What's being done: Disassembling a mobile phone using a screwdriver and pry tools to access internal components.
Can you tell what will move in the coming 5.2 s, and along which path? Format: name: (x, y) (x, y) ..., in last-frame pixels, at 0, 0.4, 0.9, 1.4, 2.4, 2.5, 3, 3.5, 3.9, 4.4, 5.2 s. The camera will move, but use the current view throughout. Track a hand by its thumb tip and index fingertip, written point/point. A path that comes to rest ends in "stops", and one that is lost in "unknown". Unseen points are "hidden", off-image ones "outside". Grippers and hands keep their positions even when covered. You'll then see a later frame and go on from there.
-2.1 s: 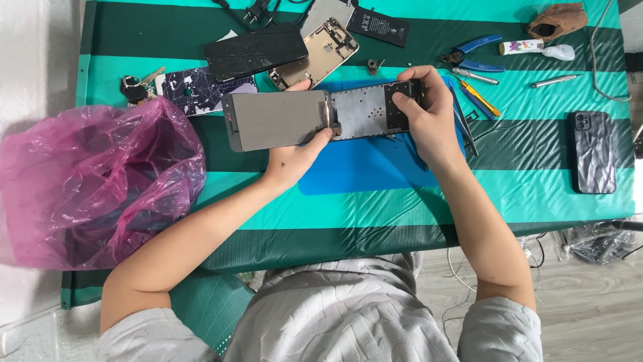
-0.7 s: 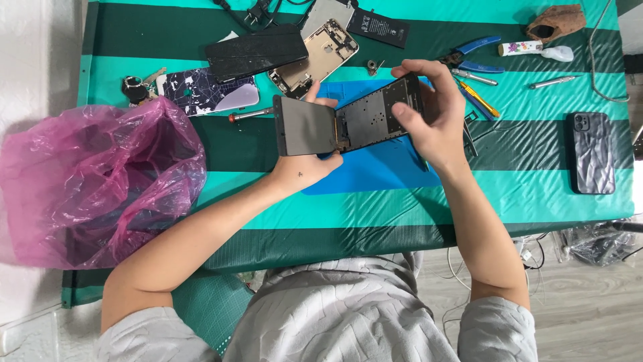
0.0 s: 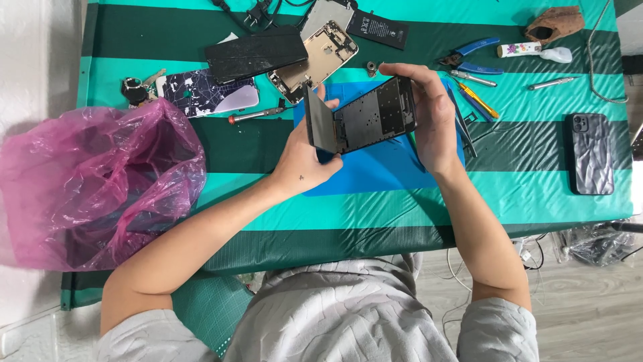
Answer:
phone screen and circuit board assembly: (357, 117) (367, 114) (368, 115) (364, 116) (321, 110) (322, 110) (325, 115) (321, 115) (317, 120) (334, 133) (357, 145)
green plastic pry tool: (413, 148) (413, 148) (413, 148) (413, 148) (413, 148) (409, 151) (399, 105) (397, 90) (380, 110) (457, 72) (462, 72)
black precision screwdriver: hidden hidden hidden hidden (369, 128) (369, 128) (369, 128) (369, 128) (369, 128) (442, 83) (429, 87)
left hand: (342, 155)/(338, 106) (341, 154)/(328, 91) (344, 154)/(331, 94) (350, 153)/(341, 102) (337, 131)/(330, 98) (343, 136)/(333, 93) (334, 138)/(330, 97) (331, 137)/(324, 94) (319, 134)/(307, 92) (340, 141)/(321, 84) (355, 194)/(364, 124)
right hand: (441, 99)/(394, 71) (442, 100)/(396, 71) (425, 115)/(392, 68) (373, 139)/(385, 70) (398, 112)/(392, 102) (400, 108)/(391, 103) (425, 68)/(432, 69) (392, 89)/(431, 61) (368, 131)/(375, 116) (441, 88)/(450, 98) (431, 87)/(442, 64)

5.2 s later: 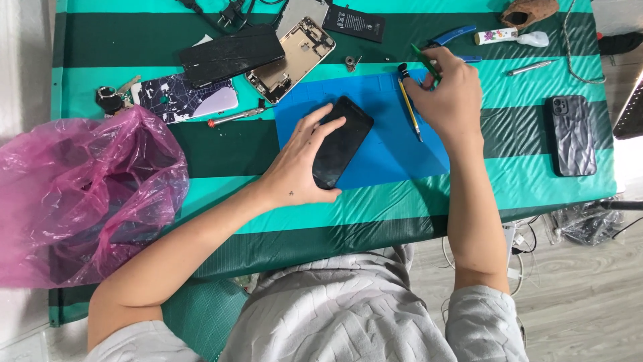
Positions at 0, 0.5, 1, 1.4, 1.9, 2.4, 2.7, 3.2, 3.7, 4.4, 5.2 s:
phone screen and circuit board assembly: (340, 142) (337, 138) (336, 136) (328, 136) stops
green plastic pry tool: (428, 64) (406, 77) (389, 85) (367, 135) (373, 140) (379, 155) (381, 155) (379, 154) (373, 165) (371, 174) (376, 201)
black precision screwdriver: (407, 80) (410, 94) stops
left hand: (341, 191)/(345, 120) (324, 179)/(344, 126) (317, 172)/(343, 125) (325, 170)/(329, 117) (317, 165)/(331, 112) (303, 170)/(329, 118) (300, 170)/(320, 125) (303, 173)/(314, 134) (303, 171)/(315, 133) stops
right hand: (410, 80)/(419, 56) (423, 84)/(395, 60) (366, 104)/(367, 107) (338, 157)/(337, 153) (339, 158)/(342, 150) (345, 162)/(350, 162) (345, 163)/(352, 163) (339, 163)/(349, 162) (336, 165)/(345, 170) (338, 169)/(347, 176) (336, 173)/(347, 178)

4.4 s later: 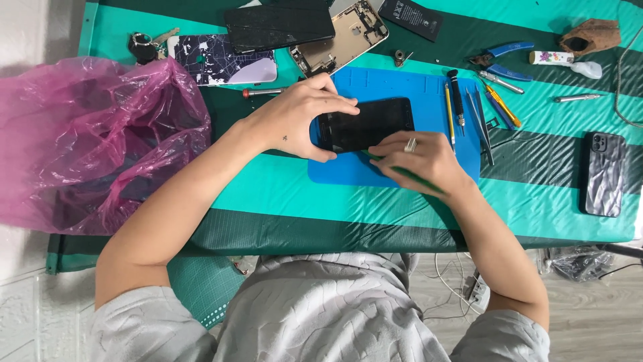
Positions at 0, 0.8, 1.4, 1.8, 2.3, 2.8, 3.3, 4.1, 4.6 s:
green plastic pry tool: (406, 174) (402, 202) (400, 152) (380, 158) (382, 189) (376, 199) (385, 143) (379, 200) (392, 163)
left hand: (335, 156)/(355, 119) (334, 153)/(356, 118) (334, 151)/(355, 117) (334, 154)/(359, 111) (335, 156)/(360, 112) (350, 147)/(364, 105) (346, 145)/(360, 112) stops
right hand: (374, 163)/(381, 171) (368, 167)/(378, 174) (371, 151)/(371, 138) (369, 150)/(370, 149) (370, 160)/(370, 162) (364, 170)/(371, 171) (369, 145)/(367, 143) (365, 163)/(368, 171) (373, 150)/(371, 156)

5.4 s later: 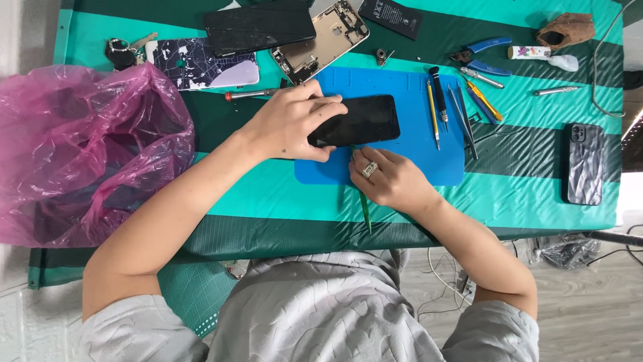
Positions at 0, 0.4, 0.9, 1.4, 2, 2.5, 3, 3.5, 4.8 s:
phone screen and circuit board assembly: (353, 121) (354, 122) (354, 122) (353, 119) (360, 106) (339, 82) (331, 61) (329, 55) (327, 56)
black phone back cover: hidden hidden hidden hidden (357, 125) (357, 125) (357, 125) (357, 121) (494, 38)
green plastic pry tool: (363, 197) (378, 186) (375, 169) (413, 156) (466, 117) (457, 106) (436, 118) (412, 150) (519, 85)
left hand: (331, 147)/(344, 111) (332, 146)/(343, 114) (334, 146)/(344, 116) (339, 141)/(349, 106) (340, 123)/(343, 108) (298, 68)/(309, 86) (290, 63)/(303, 63) (288, 61)/(299, 57) (288, 63)/(299, 60)
right hand: (351, 163)/(352, 169) (362, 161)/(357, 162) (356, 152)/(356, 158) (374, 150)/(374, 144) (427, 101)/(448, 87) (419, 105)/(438, 87) (419, 103)/(405, 99) (389, 127)/(381, 136) (502, 70)/(503, 60)

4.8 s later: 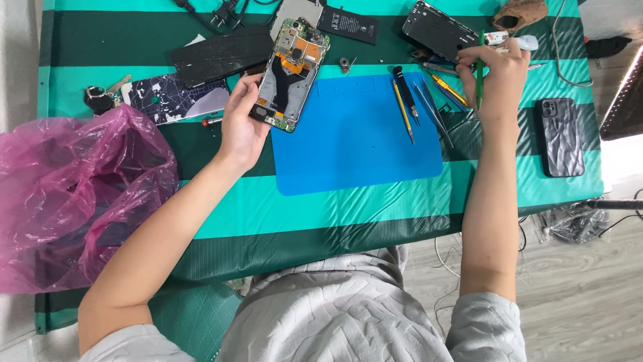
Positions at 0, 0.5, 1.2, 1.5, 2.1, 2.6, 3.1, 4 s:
phone screen and circuit board assembly: (289, 74) (297, 68) (318, 125) (315, 140) (321, 123) stops
black phone back cover: (442, 33) (443, 35) (438, 17) (347, 78) (278, 141) (283, 148) (282, 145) (291, 148)
green plastic pry tool: (479, 72) (498, 62) (480, 71) (438, 113) (370, 151) (358, 159) (353, 165) (351, 165)
left hand: (254, 86)/(264, 82) (271, 92)/(277, 71) (291, 113)/(309, 104) (301, 127)/(313, 115) (321, 161)/(306, 108) (321, 182)/(310, 130) (313, 180)/(311, 135) (316, 181)/(300, 160)
right hand: (461, 60)/(459, 52) (479, 45)/(482, 39) (462, 45)/(457, 50) (403, 101)/(408, 107) (336, 153)/(339, 155) (344, 157)/(347, 148) (338, 163)/(340, 162) (338, 162)/(340, 160)

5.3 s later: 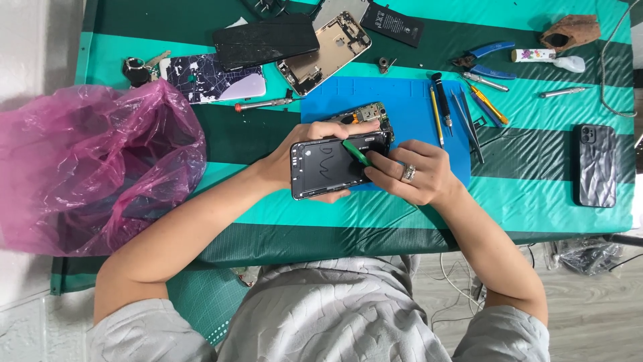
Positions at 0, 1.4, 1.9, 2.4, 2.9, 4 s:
black phone back cover: (339, 164) (338, 151) (334, 138) (336, 128) (349, 129) (367, 159)
green plastic pry tool: (366, 161) (377, 182) (388, 180) (433, 122) (439, 139) (432, 136)
left hand: (349, 194)/(343, 139) (362, 177)/(358, 127) (356, 156)/(332, 127) (355, 150)/(344, 126) (359, 162)/(348, 119) (363, 174)/(357, 172)
right hand: (372, 173)/(367, 170) (375, 183)/(370, 184) (387, 180)/(379, 182) (421, 125)/(414, 114) (407, 123)/(403, 129) (408, 131)/(412, 142)

